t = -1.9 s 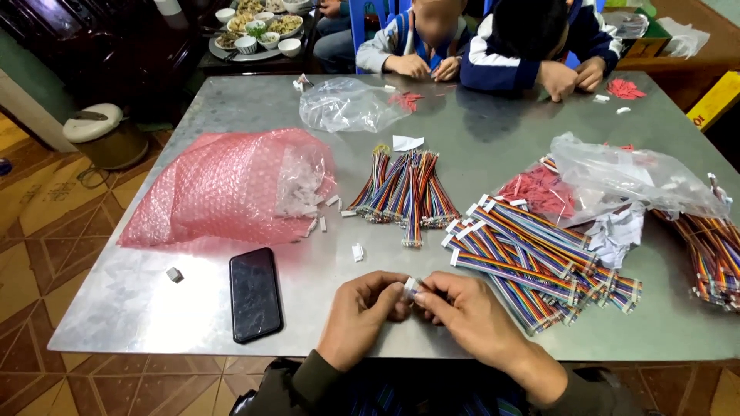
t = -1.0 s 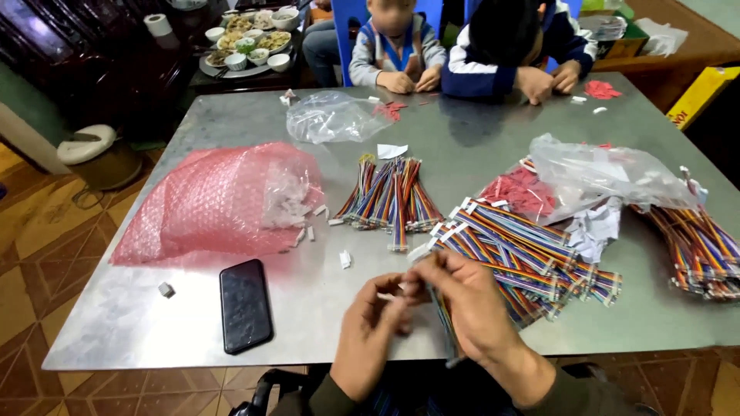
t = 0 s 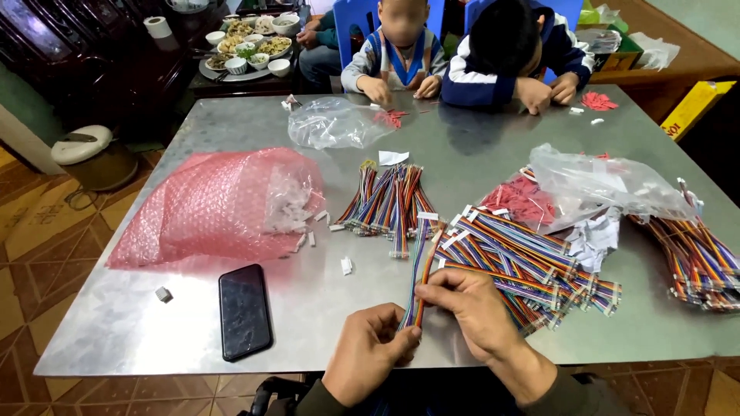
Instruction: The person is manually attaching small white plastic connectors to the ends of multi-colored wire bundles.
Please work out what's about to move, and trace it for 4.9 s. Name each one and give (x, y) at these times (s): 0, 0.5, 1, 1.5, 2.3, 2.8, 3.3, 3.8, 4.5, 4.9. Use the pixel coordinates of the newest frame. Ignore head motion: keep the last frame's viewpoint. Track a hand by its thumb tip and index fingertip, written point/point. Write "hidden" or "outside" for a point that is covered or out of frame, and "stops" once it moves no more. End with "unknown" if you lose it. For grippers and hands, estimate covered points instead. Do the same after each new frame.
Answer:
rainbow ribbon cable with white connector: (419, 277) (441, 295) (439, 357) (434, 352) (456, 350) (454, 355) (458, 354) (457, 357) (454, 349) (432, 331)
left hand: (420, 329)/(405, 339) (437, 351)/(424, 360) (411, 312)/(414, 294) (397, 300)/(394, 311) (396, 302)/(400, 291) (394, 302)/(400, 294) (397, 303)/(403, 296) stops
right hand: (416, 289)/(421, 296) (455, 254)/(451, 253) (410, 316)/(431, 326) (399, 313)/(402, 321) (414, 303)/(415, 311) (410, 307)/(409, 318) stops

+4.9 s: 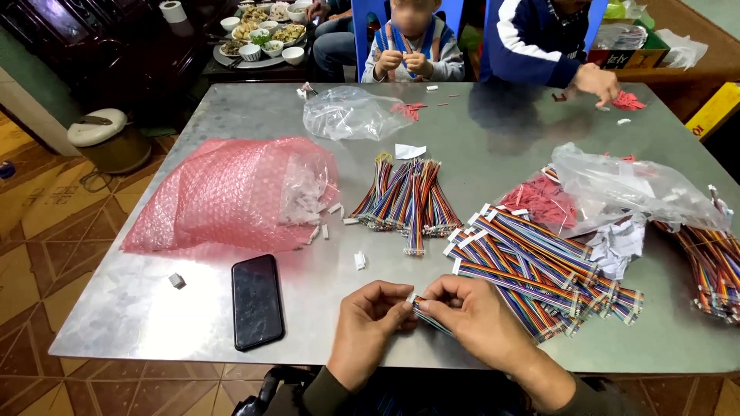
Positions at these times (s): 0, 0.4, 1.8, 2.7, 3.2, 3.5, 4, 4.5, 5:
rainbow ribbon cable with white connector: (444, 328) (440, 326) (451, 342) (503, 247) (516, 236) stops
split rainbow ribbon cable: (415, 218) (415, 218) (415, 218) (415, 218) (414, 228) (414, 250) (413, 255) (421, 269) (434, 272)
left hand: (412, 302)/(413, 293) (409, 302)/(412, 293) (400, 286)/(395, 312) (401, 285)/(403, 279) (400, 283)/(396, 270) (413, 295)/(406, 304) (415, 296)/(403, 312) (413, 300)/(407, 314) (419, 310)/(413, 319)
right hand: (419, 303)/(422, 312) (419, 300)/(417, 313) (412, 302)/(415, 314) (473, 220)/(483, 209) (416, 254)/(420, 234) (413, 296)/(418, 298) (412, 294)/(415, 305) (407, 296)/(400, 287) (410, 297)/(426, 311)

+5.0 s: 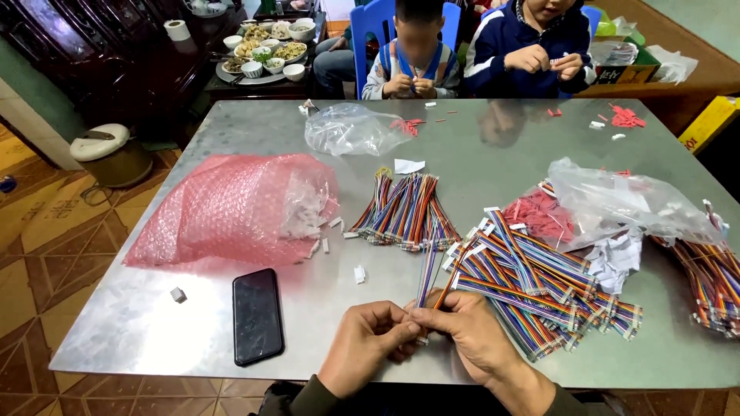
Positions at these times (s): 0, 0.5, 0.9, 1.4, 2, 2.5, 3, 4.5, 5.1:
split rainbow ribbon cable: (434, 287) (438, 288) (455, 302) (432, 359) (443, 364) (443, 361) (445, 363) (449, 361) (442, 359)
left hand: (419, 325)/(413, 334) (423, 330)/(417, 338) (437, 351)/(429, 358) (414, 315)/(412, 314) (412, 316)/(407, 318) (413, 312)/(408, 314) stops
right hand: (410, 311)/(426, 326) (417, 301)/(435, 313) (450, 271)/(466, 276) (409, 331)/(430, 336) (407, 336)/(434, 333) (407, 333)/(437, 332) (408, 334)/(437, 330) (410, 332)/(439, 331) (409, 330)/(432, 332)

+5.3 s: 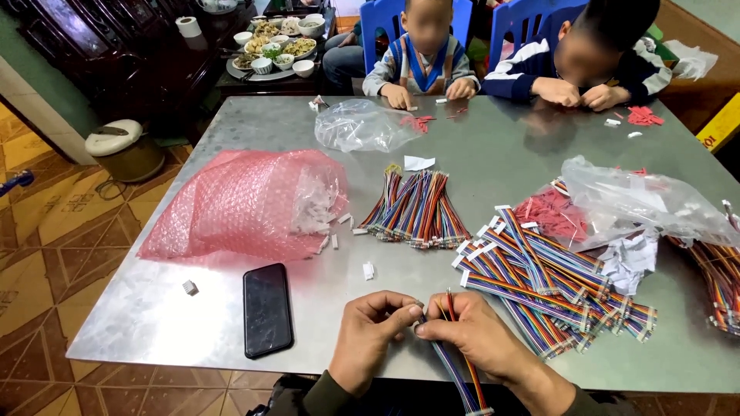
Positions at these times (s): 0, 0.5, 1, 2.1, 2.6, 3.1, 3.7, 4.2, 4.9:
split rainbow ribbon cable: (454, 358) (451, 346) (453, 347) (464, 352) (457, 346) (458, 350) (464, 327) (467, 324) (450, 303)
left hand: (420, 309)/(419, 311) (413, 301)/(410, 310) (414, 304)/(412, 315) (408, 298)/(413, 295) (411, 299)/(404, 317) (405, 294)/(408, 313) (440, 330)/(436, 325) (473, 361)/(469, 374) (447, 341)/(438, 353)
right hand: (417, 331)/(451, 328) (416, 315)/(422, 328) (418, 311)/(439, 327) (420, 313)/(436, 328) (419, 309)/(438, 327) (422, 307)/(434, 326) (443, 285)/(449, 289) (458, 273)/(463, 277) (435, 298)/(452, 310)

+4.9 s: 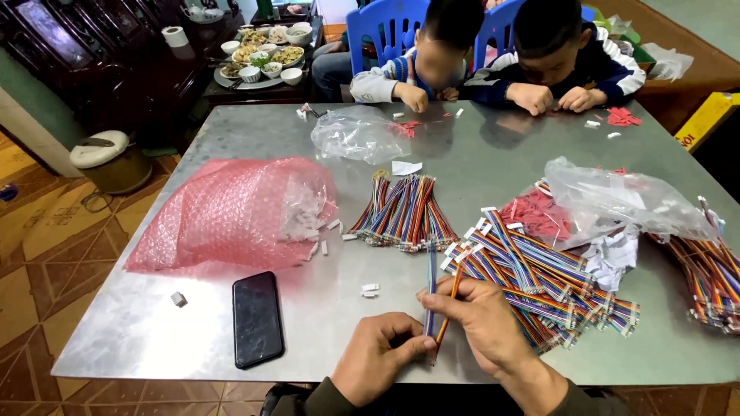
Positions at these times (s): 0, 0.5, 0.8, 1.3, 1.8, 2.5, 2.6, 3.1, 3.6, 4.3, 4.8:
split rainbow ribbon cable: (438, 303) (460, 343) (445, 360) (443, 362) (446, 360) (429, 315) (429, 315) (466, 337) stops
small white plastic connector: (370, 294) (370, 294) (370, 294) (370, 294) (370, 294) (370, 294) (370, 294) (370, 294) (384, 296) (404, 300) (396, 292)
left hand: (436, 341)/(428, 353) (427, 324)/(429, 310) (416, 315)/(411, 320) (417, 316)/(409, 319) (416, 316)/(409, 319) (404, 306)/(396, 314) (403, 305)/(394, 318) (370, 292)/(373, 275) (377, 299)/(369, 302) (405, 310)/(403, 312) (396, 297)/(402, 290)
right hand: (424, 299)/(441, 310) (430, 301)/(447, 312) (412, 327)/(424, 339) (409, 330)/(426, 340) (414, 329)/(433, 336) (404, 317)/(421, 332) (405, 315)/(419, 332) (425, 302)/(428, 304) (426, 303)/(428, 308) (420, 308)/(425, 317) (423, 307)/(428, 319)

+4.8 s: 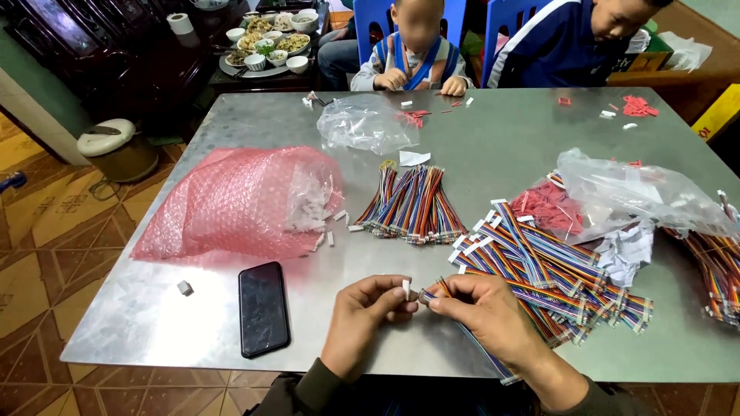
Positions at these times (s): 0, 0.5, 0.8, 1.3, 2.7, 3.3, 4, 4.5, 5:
split rainbow ribbon cable: (469, 335) (463, 331) (463, 332) (462, 332) (462, 334) (462, 332) (460, 334) (459, 334) (436, 313)
small white plastic connector: (407, 289) (409, 292) (411, 293) stops
left hand: (403, 291)/(409, 283) (407, 292)/(412, 278) (409, 293)/(415, 280) (408, 296)/(417, 282) (409, 306)/(417, 290) (410, 304)/(418, 289) (408, 306)/(419, 293) (411, 303)/(417, 291) (412, 299)/(411, 314)
right hand: (431, 301)/(436, 314) (426, 307)/(437, 320) (423, 310)/(441, 323) (423, 308)/(440, 322) (424, 308)/(440, 324) (422, 314)/(445, 325) (422, 309)/(426, 322) (422, 306)/(428, 322) (414, 307)/(424, 328)

